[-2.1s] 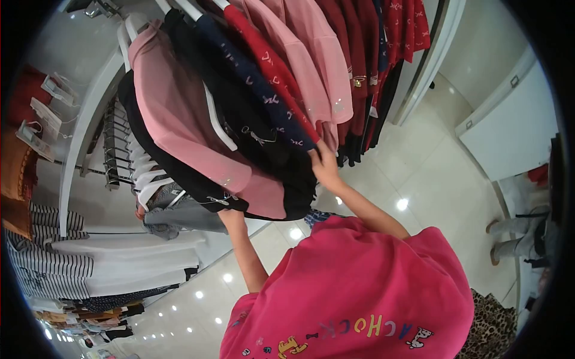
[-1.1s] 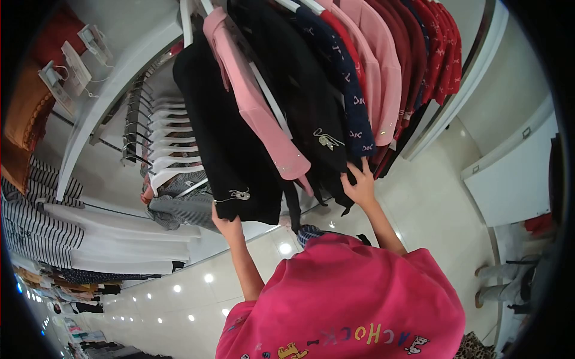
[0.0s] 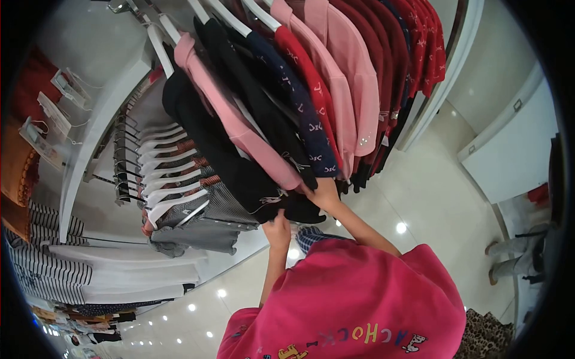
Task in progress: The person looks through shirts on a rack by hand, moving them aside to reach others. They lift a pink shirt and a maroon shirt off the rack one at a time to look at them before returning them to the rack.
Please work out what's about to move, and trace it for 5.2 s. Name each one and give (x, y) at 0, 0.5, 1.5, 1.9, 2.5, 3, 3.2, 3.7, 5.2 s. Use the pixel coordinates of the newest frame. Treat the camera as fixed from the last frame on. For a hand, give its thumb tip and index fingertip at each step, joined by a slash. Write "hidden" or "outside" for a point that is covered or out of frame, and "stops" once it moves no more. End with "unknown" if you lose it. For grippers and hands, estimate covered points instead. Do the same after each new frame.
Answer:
black shirt with swan emblem: (216, 153) (207, 165) (218, 157) (217, 155) (180, 176) (193, 164) (213, 162) (224, 149) (180, 174)
pink shirt with studded sleeves: (234, 121) (218, 135) (236, 133) (234, 131) (190, 131) (205, 129) (227, 131) (243, 125) (188, 156)
black shirt with gold emblem: (261, 103) (245, 112) (266, 121) (257, 116) (283, 123) (276, 116) (264, 111) (270, 111) (201, 124)
navy patterned shirt: (301, 108) (314, 124) (314, 124) (314, 124) (329, 112) (323, 112) (304, 110) (298, 105) (256, 129)
red patterned shirt: (314, 85) (314, 85) (314, 85) (314, 85) (320, 72) (321, 71) (312, 83) stops
left hand: (277, 215)/(278, 209) (294, 203)/(284, 198) (305, 215)/(295, 211) (307, 201)/(301, 202) (264, 220)/(259, 221) (282, 217)/(281, 219) (296, 217)/(291, 218) (321, 220)/(311, 211) (269, 216)/(264, 219)
right hand: (302, 185)/(304, 175) (298, 210)/(297, 200) (324, 205)/(319, 199) (320, 214)/(315, 209) (361, 181)/(353, 173) (332, 193)/(339, 175) (321, 188)/(324, 174) (323, 212)/(324, 205) (300, 198)/(298, 197)

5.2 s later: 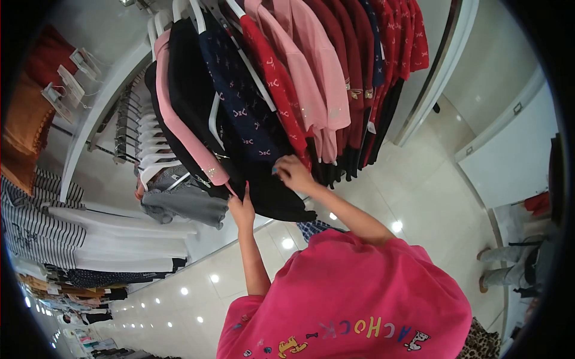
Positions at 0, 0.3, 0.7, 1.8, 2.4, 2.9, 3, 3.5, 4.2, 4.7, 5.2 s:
black shirt with swan emblem: (171, 139) (176, 134) (200, 132) (163, 99) (181, 80) (201, 61) stops
pink shirt with studded sleeves: (180, 126) (184, 120) (210, 108) (172, 104) (178, 89) stops
black shirt with gold emblem: (193, 99) (198, 101) (234, 96) hidden hidden hidden hidden hidden hidden hidden hidden
navy patterned shirt: (238, 103) (238, 102) (256, 91) (206, 91) (222, 106) stops
red patterned shirt: (279, 90) (277, 84) (227, 102) stops
pink shirt: (304, 81) (304, 81) (304, 81) (304, 81) (271, 64) (257, 72) (262, 77) (240, 81) (256, 91) (279, 79) (257, 82)
pink shirt: (328, 67) (328, 67) (328, 67) (328, 67) (300, 69) (289, 72) (292, 75) (307, 80) (303, 60) (310, 75) (310, 66)
maroon shirt: (350, 58) (350, 58) (350, 58) (350, 58) (350, 58) (350, 58) (336, 36) (334, 31) (313, 46) (310, 47) (310, 52)
maroon shirt: hidden hidden hidden (355, 45) (355, 45) (355, 45) (356, 36) (376, 19) (415, 1) stops
left hand: (247, 184)/(244, 187) (246, 184)/(243, 185) (259, 186)/(257, 193) (272, 183)/(254, 180) (311, 96)/(286, 90) (301, 127)/(294, 128) (308, 132)/(301, 134) (277, 152)/(271, 145) (286, 148)/(281, 144) (326, 132)/(295, 124) (314, 122)/(302, 116)
right hand: (278, 171)/(276, 170) (284, 157)/(290, 146) (270, 151)/(274, 136) (348, 217)/(342, 212) (370, 181)/(364, 176) (386, 115)/(379, 109) (383, 106)/(374, 97) (363, 84)/(365, 60) (333, 118)/(336, 80) (346, 94)/(349, 90) (355, 101)/(353, 86)

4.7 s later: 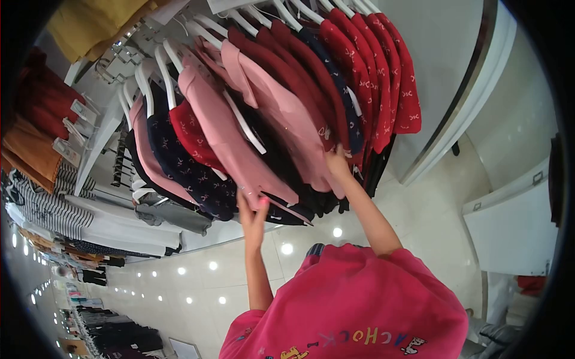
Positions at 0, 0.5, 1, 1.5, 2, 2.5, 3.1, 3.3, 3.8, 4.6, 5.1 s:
pink shirt: (229, 144) (232, 127) (201, 146) (179, 154) (191, 149) stops
pink shirt: (287, 121) (279, 119) (236, 142) (198, 151) (206, 145) stops
maroon shirt: (292, 90) (284, 101) (264, 110) (228, 131) (228, 111) (230, 117) (212, 120) (208, 125) (205, 117) (245, 121) (245, 121)
maroon shirt: (314, 81) (314, 81) (314, 81) (312, 110) (342, 120) (281, 112) (252, 120) (245, 114) (237, 106) (254, 98) (250, 113)
navy patterned shirt: (341, 90) (341, 90) (341, 90) (341, 90) (331, 92) (297, 99) (332, 88) (328, 97) (305, 106) (282, 105) (259, 110)
red patterned shirt: (359, 81) (359, 81) (359, 81) (359, 81) (359, 81) (359, 81) (359, 81) (332, 68) (332, 94) (316, 97) (312, 94)
left hand: (265, 200)/(243, 185) (284, 171)/(273, 163) (280, 194)/(266, 186) (249, 203)/(221, 212) (301, 155)/(288, 142) (282, 158)/(279, 156) (251, 187)/(253, 182) (264, 180)/(255, 174) (280, 205)/(272, 202) (302, 158)/(293, 141) (309, 157)/(296, 156)
right hand: (323, 147)/(332, 140) (322, 161)/(324, 143) (286, 204)/(281, 192) (338, 156)/(346, 137) (346, 165)/(354, 152) (314, 195)/(309, 187) (340, 147)/(345, 137) (334, 151)/(352, 144) (282, 198)/(285, 195) (324, 170)/(338, 160) (308, 185)/(307, 173)

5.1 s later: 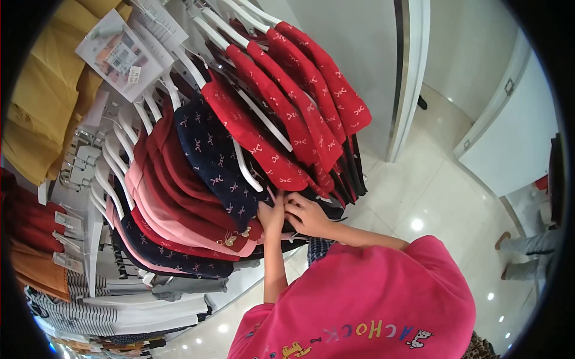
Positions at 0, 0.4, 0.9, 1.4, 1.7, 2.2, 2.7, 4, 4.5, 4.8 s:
navy patterned shirt: (216, 166) (208, 166) (204, 176) (201, 177) (200, 177) (222, 173) (218, 173) (216, 180) stops
red patterned shirt: (252, 135) (245, 136) (228, 140) (223, 153) (218, 152) (238, 157) (231, 160) (231, 167) stops
red patterned shirt: (283, 112) (283, 112) (283, 112) (283, 112) (279, 109) (255, 137) (245, 138) (246, 149) (248, 155) (245, 152)
red patterned shirt: (305, 108) (305, 108) (305, 108) (305, 108) (301, 112) (286, 125) (280, 125) (266, 131) stops
left hand: (280, 189)/(268, 193) (265, 194)/(255, 192) (269, 200)/(268, 198) (279, 192)/(271, 185) (278, 190)/(267, 184) (303, 192)/(291, 185) (291, 192)/(278, 185) (293, 193)/(282, 190) (294, 193)/(287, 189) (296, 192)/(287, 190)
right hand: (290, 215)/(284, 206) (294, 190)/(295, 180) (289, 178)/(291, 173) (297, 211)/(297, 203) (318, 169)/(327, 157) (297, 214)/(298, 203) (314, 175)/(321, 163) (326, 174)/(327, 169) (302, 207)/(301, 200) (306, 204)/(306, 199)

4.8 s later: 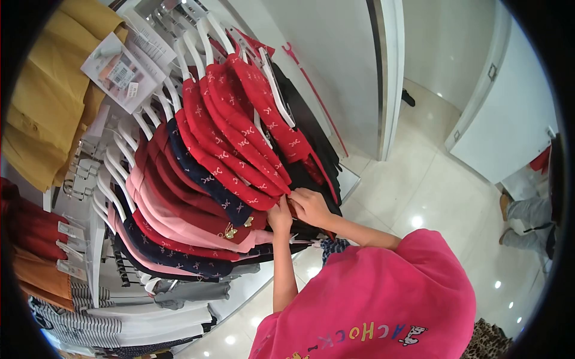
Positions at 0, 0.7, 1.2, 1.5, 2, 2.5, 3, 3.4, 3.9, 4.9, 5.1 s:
navy patterned shirt: (207, 180) (205, 177) (203, 180) (196, 169) (196, 169) (196, 169) (196, 169) hidden hidden hidden hidden
red patterned shirt: (220, 171) (217, 171) (216, 169) (210, 159) (210, 159) (210, 159) hidden hidden hidden hidden hidden
red patterned shirt: (229, 153) (234, 150) (234, 146) (229, 141) (229, 141) hidden hidden hidden hidden hidden hidden
gray striped top: (190, 292) (190, 292) (190, 292) (190, 292) (190, 292) (190, 292) (174, 296) (178, 292) (189, 286) stops
left hand: (284, 192)/(276, 191) (279, 194)/(273, 200) (290, 197)/(283, 201) (303, 223)/(301, 228) (309, 291)/(311, 289) (298, 312)/(300, 309) (139, 296)/(137, 290) (140, 287)/(144, 283) (143, 274)/(141, 268) (115, 250)/(112, 245) (113, 256)/(109, 252)
right hand: (293, 201)/(293, 197) (328, 170)/(329, 167) (340, 187)/(342, 187) (328, 226)/(324, 225) (313, 241)/(309, 240) (202, 303)/(184, 295) (159, 284)/(157, 277) (157, 279)/(152, 272) (146, 267)/(142, 261) (128, 246)/(123, 240) (124, 246)/(125, 242)

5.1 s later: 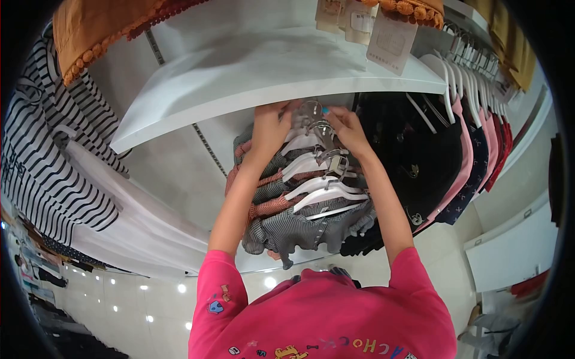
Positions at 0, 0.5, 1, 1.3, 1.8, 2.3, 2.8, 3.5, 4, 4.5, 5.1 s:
left hand: (291, 104)/(295, 93) (281, 99)/(277, 89) (284, 87)/(283, 82) (285, 83)/(283, 76) (287, 86)/(287, 76) (293, 95)/(293, 85) (277, 80)/(278, 75) (274, 82)/(273, 72) (282, 94)/(281, 87) (294, 99)/(294, 93) (294, 106)/(292, 102)
right hand: (324, 113)/(319, 111) (328, 105)/(325, 102) (311, 92)/(310, 86) (310, 80)/(310, 76) (315, 79)/(314, 74) (318, 102)/(317, 86) (322, 103)/(320, 96) (327, 107)/(321, 98) (320, 96)/(319, 90) (325, 103)/(323, 96) (324, 109)/(323, 104)

